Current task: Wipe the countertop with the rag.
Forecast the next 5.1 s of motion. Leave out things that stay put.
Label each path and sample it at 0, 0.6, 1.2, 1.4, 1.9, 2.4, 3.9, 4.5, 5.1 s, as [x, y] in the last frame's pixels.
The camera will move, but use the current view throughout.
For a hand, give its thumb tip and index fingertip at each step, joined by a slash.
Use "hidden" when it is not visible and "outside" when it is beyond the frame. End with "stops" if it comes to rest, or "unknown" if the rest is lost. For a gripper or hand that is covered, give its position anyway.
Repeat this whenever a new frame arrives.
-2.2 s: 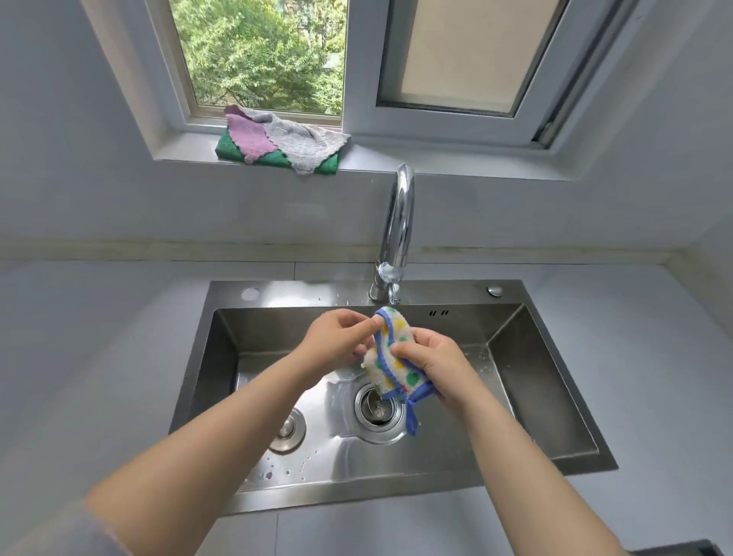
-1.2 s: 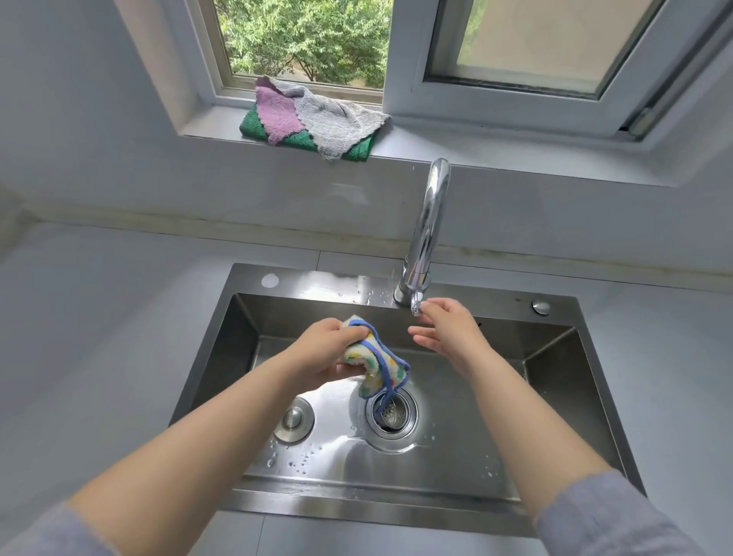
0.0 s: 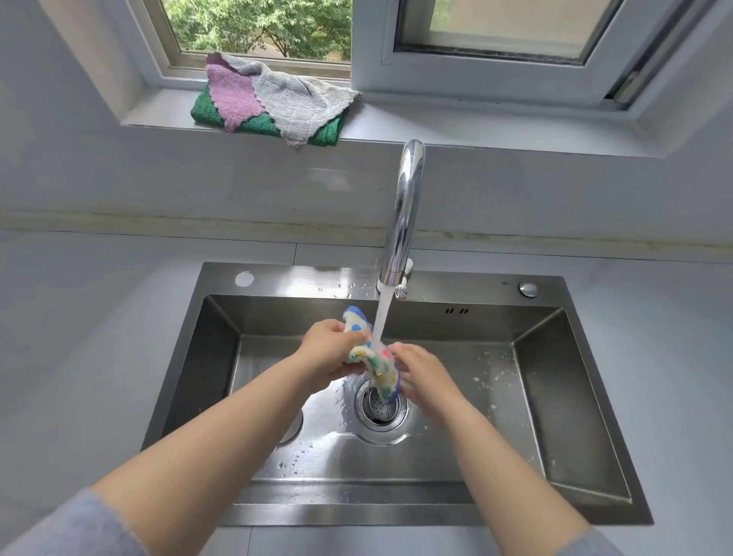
polka-dot rag with blue trim: [373, 355] [370, 340] [375, 349] [379, 346] [382, 364] [355, 371] [363, 353] [336, 351] [343, 351]
chrome faucet lever: [403, 284] [403, 284] [403, 284] [403, 284] [403, 284] [403, 284] [403, 284] [405, 281] [397, 301]
left hand: [368, 336]/[361, 338] [356, 321]/[354, 322] [356, 339]/[375, 321] [355, 327]/[367, 323] [370, 331]/[362, 345] [352, 313]/[347, 332] [358, 324]/[355, 326] [337, 324]/[349, 304] [348, 322]/[360, 307]
right hand: [390, 346]/[384, 353] [391, 351]/[388, 342] [375, 374]/[379, 338] [404, 354]/[387, 353] [386, 322]/[383, 353] [383, 370]/[377, 367] [391, 348]/[384, 342] [401, 327]/[399, 276] [367, 350]/[362, 345]

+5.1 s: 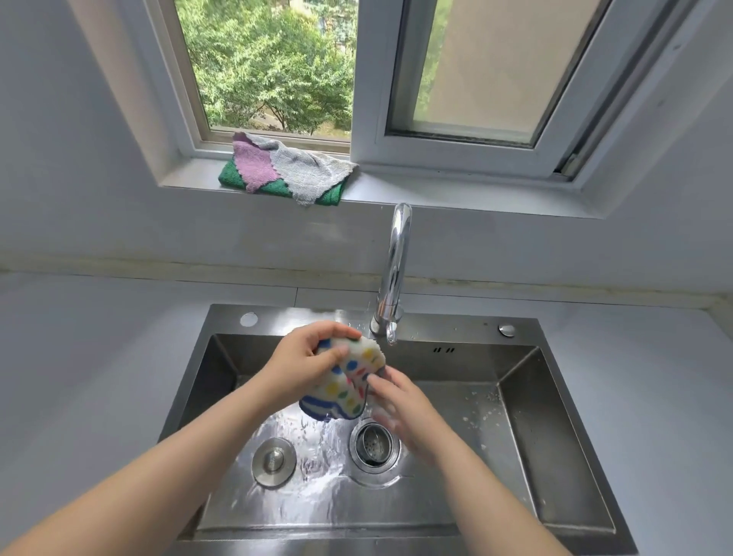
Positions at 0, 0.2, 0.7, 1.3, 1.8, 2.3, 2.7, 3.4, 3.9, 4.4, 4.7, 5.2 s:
polka-dot rag with blue trim: [345, 377] [342, 374] [361, 374] [357, 380] [363, 365] [364, 345] [372, 365] [381, 371] [379, 350] [390, 343] [387, 343] [390, 382]
left hand: [349, 350]/[360, 337] [348, 357]/[354, 330] [332, 381]/[327, 373] [335, 366]/[320, 374] [343, 386]/[311, 374] [327, 358]/[341, 338] [360, 392]/[355, 380] [366, 364]/[345, 358] [365, 369]/[352, 366] [384, 351]/[380, 372] [381, 371]/[363, 371] [355, 368]/[351, 364]
right hand: [365, 378]/[361, 374] [357, 383]/[346, 383] [377, 379]/[388, 375] [365, 417]/[362, 373] [389, 347]/[388, 354] [402, 352]/[394, 346] [394, 367]/[393, 354] [393, 385]/[401, 389] [400, 378]/[412, 324] [395, 337]/[408, 301] [409, 349]/[408, 327] [378, 406]/[408, 411]

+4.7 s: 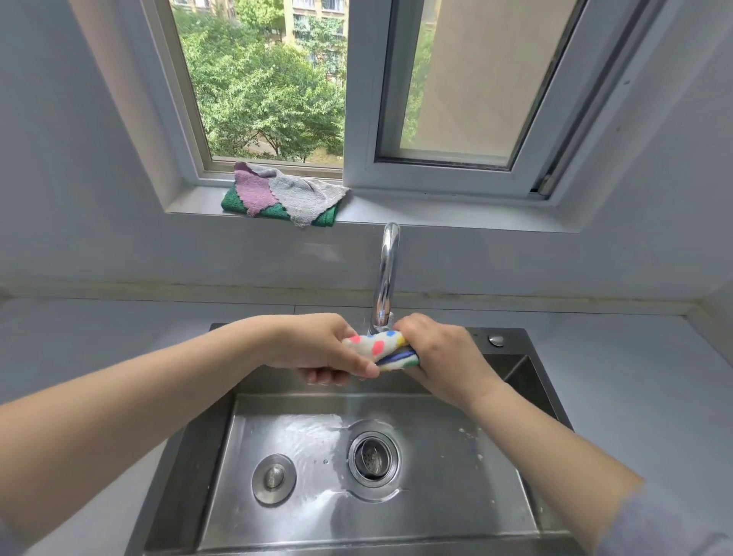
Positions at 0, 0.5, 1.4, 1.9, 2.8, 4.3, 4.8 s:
polka-dot rag with blue trim: [380, 350] [384, 386] [387, 376] [399, 386] [133, 513] outside [7, 293]
left hand: [376, 375]/[359, 375] [351, 375]/[348, 371] [366, 367]/[356, 359] [393, 390]/[373, 379] [61, 476]/[113, 493] outside outside
right hand: [402, 356]/[400, 335] [374, 409]/[402, 412] [389, 355]/[382, 385] [412, 372]/[411, 393] [158, 532]/[169, 502] [2, 328]/outside [27, 292]/[37, 292]

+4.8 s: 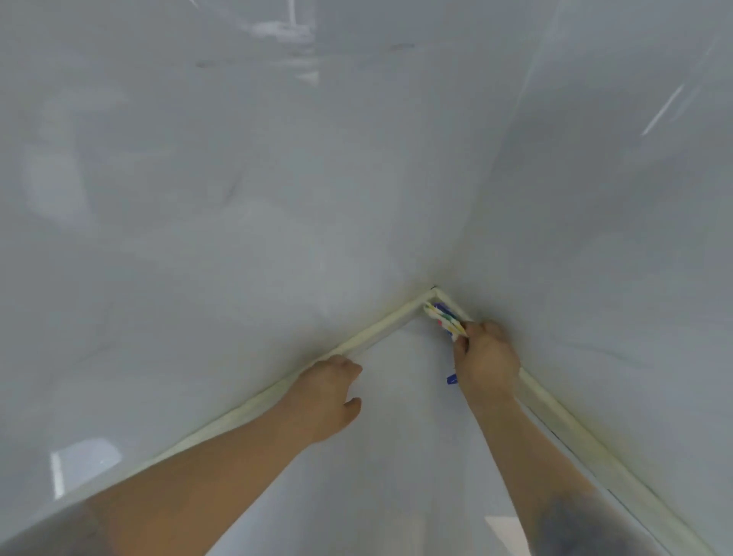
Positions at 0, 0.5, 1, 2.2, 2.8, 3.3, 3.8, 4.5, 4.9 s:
polka-dot rag with blue trim: [447, 321] [425, 324] [376, 358] outside [290, 475] [453, 342] [422, 364] [267, 445] [304, 458]
left hand: [363, 386]/[362, 351] [354, 402]/[358, 360] [278, 462]/[290, 437] outside outside/[151, 509] [300, 462]/[298, 431] [298, 489]/[291, 440] outside [191, 523]/[214, 459]
right hand: [465, 338]/[469, 339] [445, 347]/[443, 329] [394, 388]/[393, 360] outside [319, 503]/[289, 500] [477, 358]/[472, 356] [437, 394]/[435, 369] [276, 491]/[282, 459] [320, 511]/[319, 472]

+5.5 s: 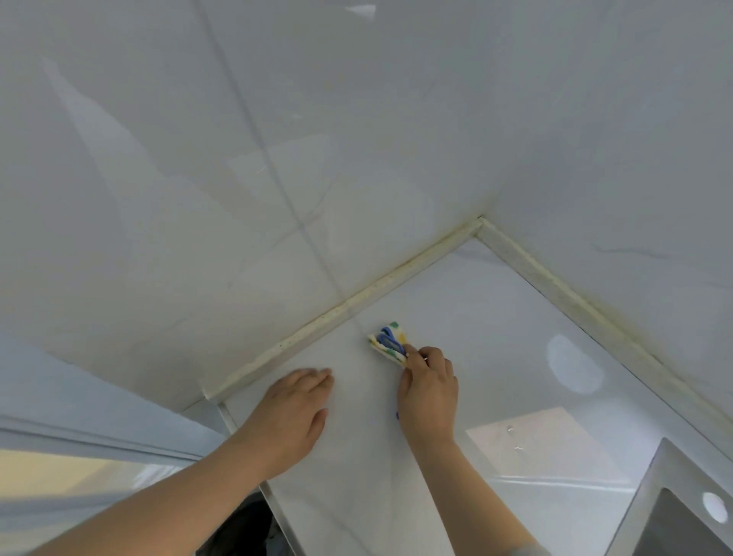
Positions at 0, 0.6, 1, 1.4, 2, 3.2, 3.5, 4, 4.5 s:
polka-dot rag with blue trim: [391, 344] [384, 351] [287, 408] [247, 499] [502, 328] [439, 339] [349, 427] [296, 517] [546, 370]
left hand: [322, 411]/[323, 393] [285, 424]/[283, 394] [221, 480]/[221, 416] [169, 481]/[186, 421] [371, 384]/[375, 333] [394, 348]/[402, 306] [298, 408]/[319, 366] [261, 432]/[285, 392] [426, 397]/[434, 354]
right hand: [410, 377]/[405, 351] [402, 376]/[396, 356] [312, 431]/[306, 409] [282, 510]/[266, 539] [521, 353]/[508, 361] [450, 366]/[445, 346] [350, 473]/[354, 437] [314, 547]/[298, 532] [574, 394]/[553, 374]

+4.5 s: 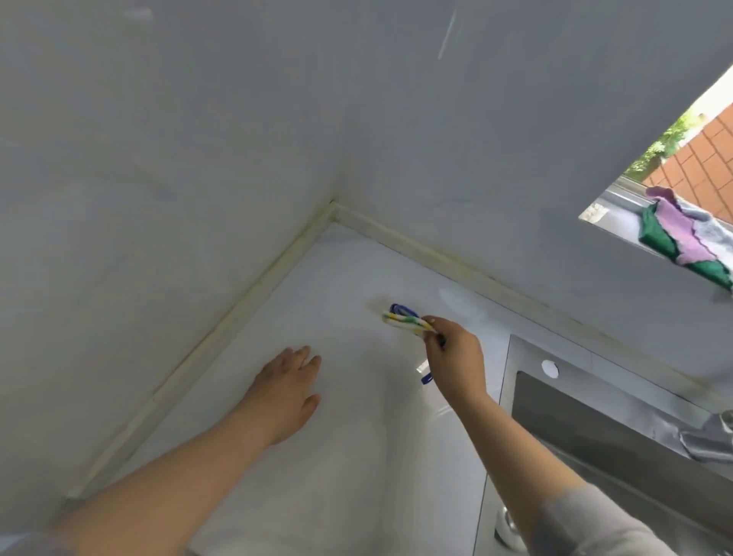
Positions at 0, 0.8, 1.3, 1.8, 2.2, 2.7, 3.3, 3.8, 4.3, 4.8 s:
polka-dot rag with blue trim: [410, 322] [398, 294] [330, 452] outside [411, 451] [457, 309] [442, 289] [398, 408] outside [466, 457]
left hand: [321, 388]/[319, 345] [363, 364]/[343, 317] [263, 463]/[270, 404] outside/[208, 502] [283, 506]/[293, 443] [390, 396]/[378, 342] [391, 376]/[375, 329] [339, 437]/[338, 389] outside/[256, 532] [356, 501]/[355, 443]
right hand: [434, 333]/[416, 324] [415, 311]/[406, 294] [352, 483]/[338, 454] outside [434, 474]/[414, 455] [479, 319]/[461, 308] [460, 302]/[451, 285] [419, 431]/[407, 404] outside [490, 483]/[466, 464]

